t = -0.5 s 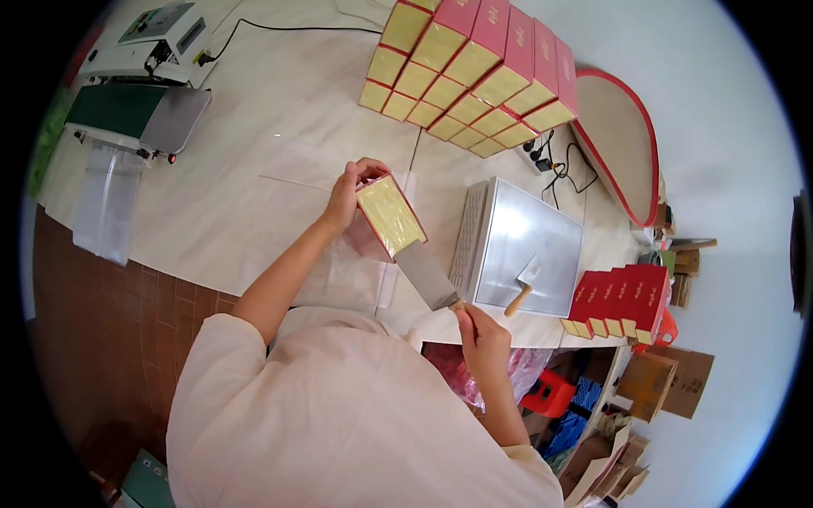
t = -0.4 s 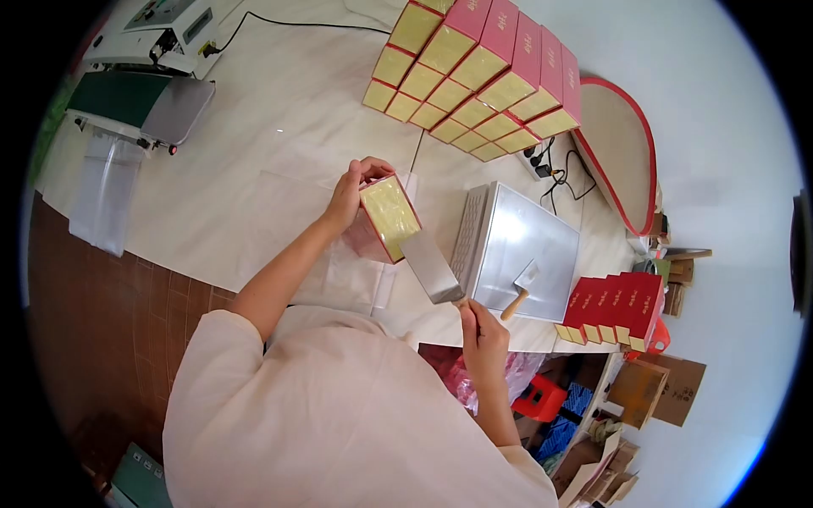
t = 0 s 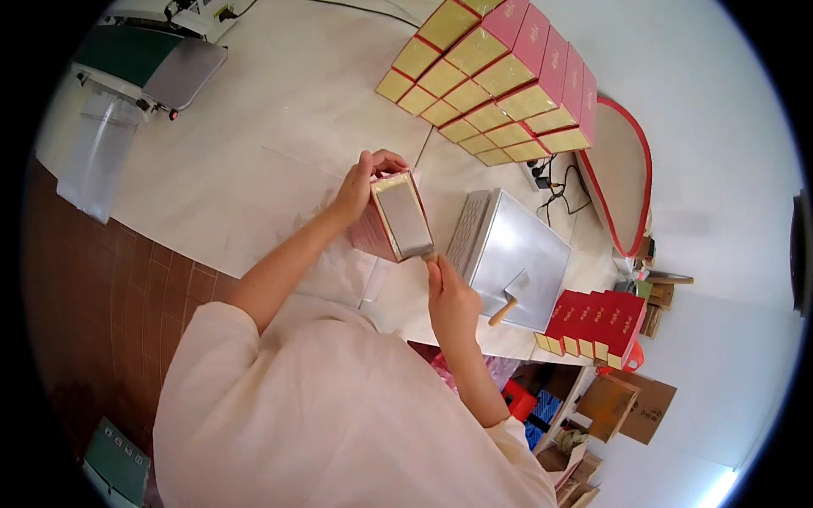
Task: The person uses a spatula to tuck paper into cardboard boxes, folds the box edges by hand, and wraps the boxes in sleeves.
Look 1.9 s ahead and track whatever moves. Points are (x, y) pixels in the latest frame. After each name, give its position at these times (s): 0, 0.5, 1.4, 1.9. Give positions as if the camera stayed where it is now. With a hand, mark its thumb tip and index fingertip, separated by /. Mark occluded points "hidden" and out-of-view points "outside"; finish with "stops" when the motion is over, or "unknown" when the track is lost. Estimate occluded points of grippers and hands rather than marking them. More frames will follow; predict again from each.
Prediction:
metal spatula with wooden handle: (408, 229) (407, 223) (407, 221) (509, 248)
right hand: (430, 266)/(435, 262) (423, 263)/(434, 258) (428, 259)/(432, 258) (513, 272)/(491, 271)

